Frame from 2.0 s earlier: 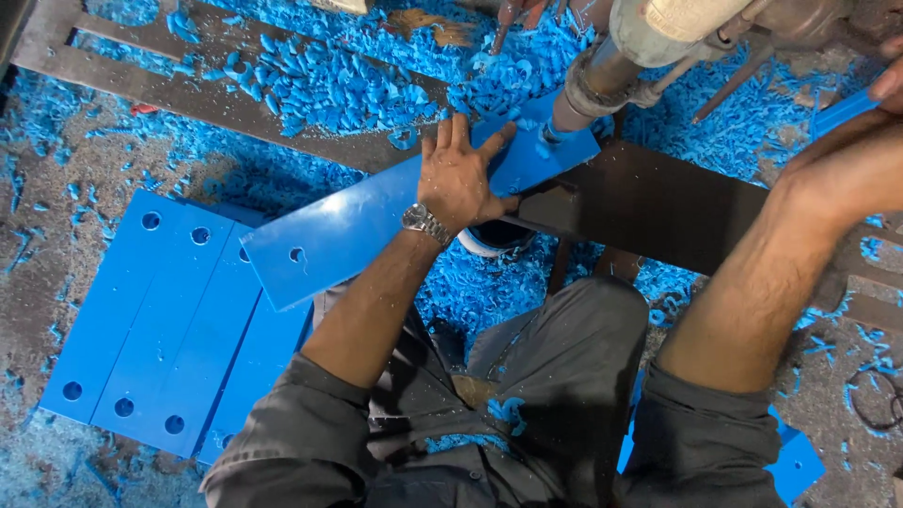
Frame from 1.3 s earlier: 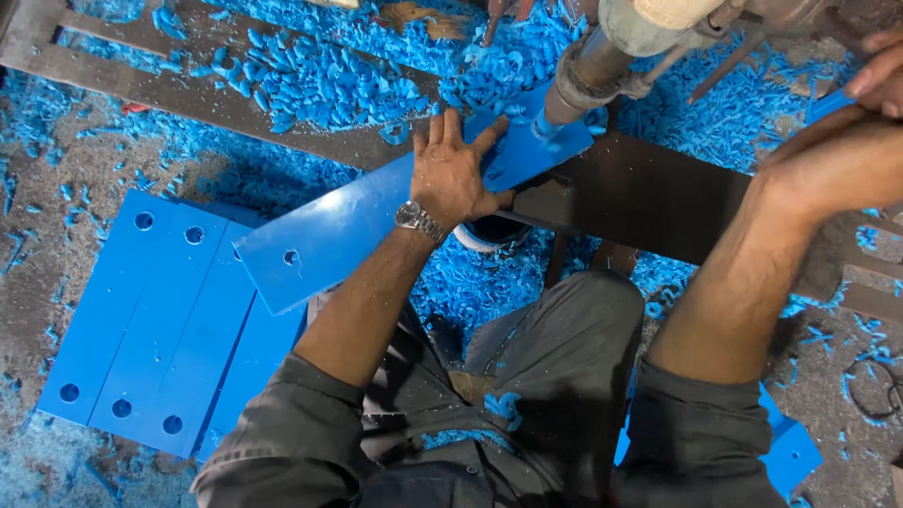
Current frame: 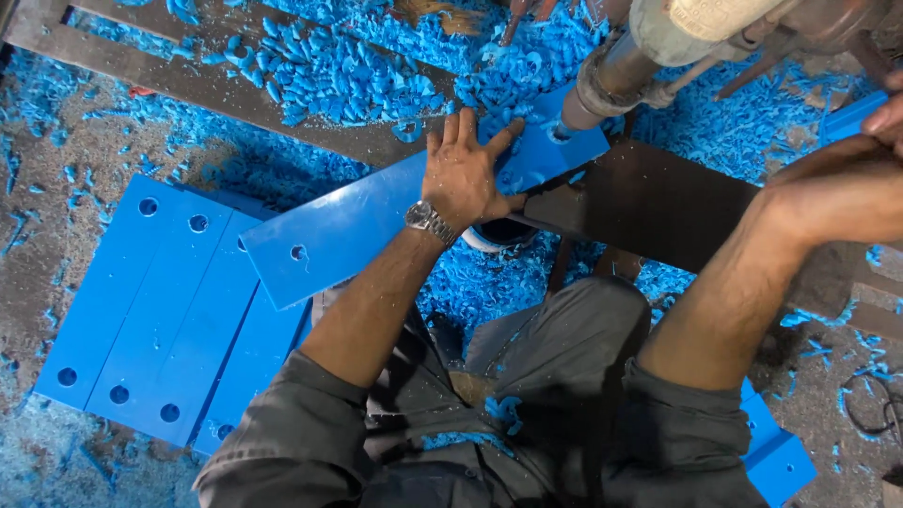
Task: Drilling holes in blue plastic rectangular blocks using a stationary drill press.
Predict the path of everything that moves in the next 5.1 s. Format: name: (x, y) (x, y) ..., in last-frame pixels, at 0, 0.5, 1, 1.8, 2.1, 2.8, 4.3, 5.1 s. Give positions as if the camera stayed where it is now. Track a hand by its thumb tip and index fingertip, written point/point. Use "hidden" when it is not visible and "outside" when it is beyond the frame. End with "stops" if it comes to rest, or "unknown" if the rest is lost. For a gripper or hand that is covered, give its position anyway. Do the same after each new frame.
blue plastic block with two holes: (425, 198) (427, 196) (428, 196) (439, 203) (435, 209) (436, 279) (487, 353) (493, 352)
drill press feed handle with metal spokes: (811, 31) (811, 35) (820, 27) hidden hidden (780, 90) hidden hidden
left hand: (518, 206)/(519, 120) (519, 208)/(523, 121) (518, 210)/(521, 123) (528, 215)/(528, 128) (526, 219)/(529, 132) (523, 303)/(536, 224) (594, 376)/(579, 303) (594, 364)/(585, 302)
right hand: outside/(885, 133) outside/(878, 141) outside/(871, 154) unknown

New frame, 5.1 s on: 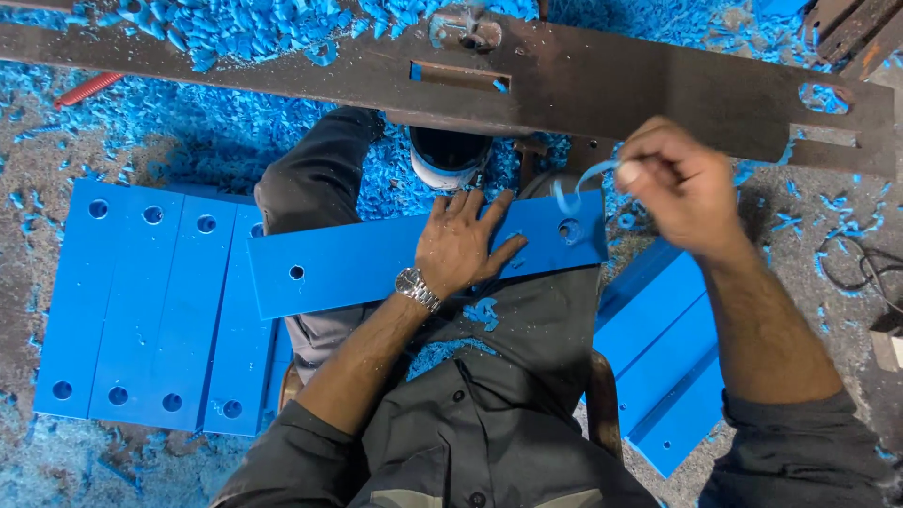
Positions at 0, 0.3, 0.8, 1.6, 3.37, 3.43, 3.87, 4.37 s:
blue plastic block with two holes: (429, 254) (423, 252) (435, 245) (483, 69) (345, 199) (344, 199) (372, 167) (390, 141)
left hand: (523, 247)/(506, 192) (550, 296)/(565, 251) (423, 189)/(404, 157) (405, 241)/(270, 179) (385, 227)/(370, 144) (388, 225)/(373, 145) (415, 193)/(405, 108) (471, 130)/(453, 45)
right hand: (615, 180)/(615, 178) (593, 184)/(606, 178) (450, 223)/(454, 197) (465, 167)/(481, 112) unknown

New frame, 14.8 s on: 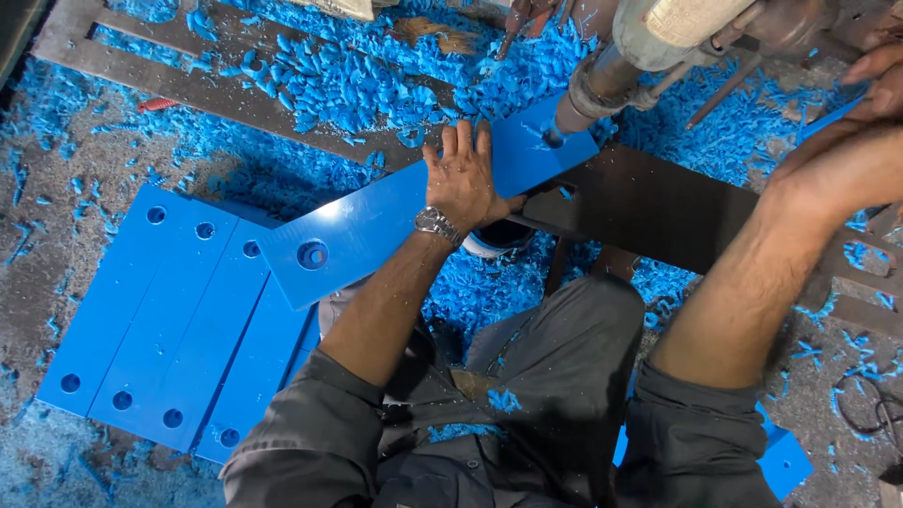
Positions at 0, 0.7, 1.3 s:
right hand: outside/(878, 108) outside/(877, 119) outside/(864, 132)

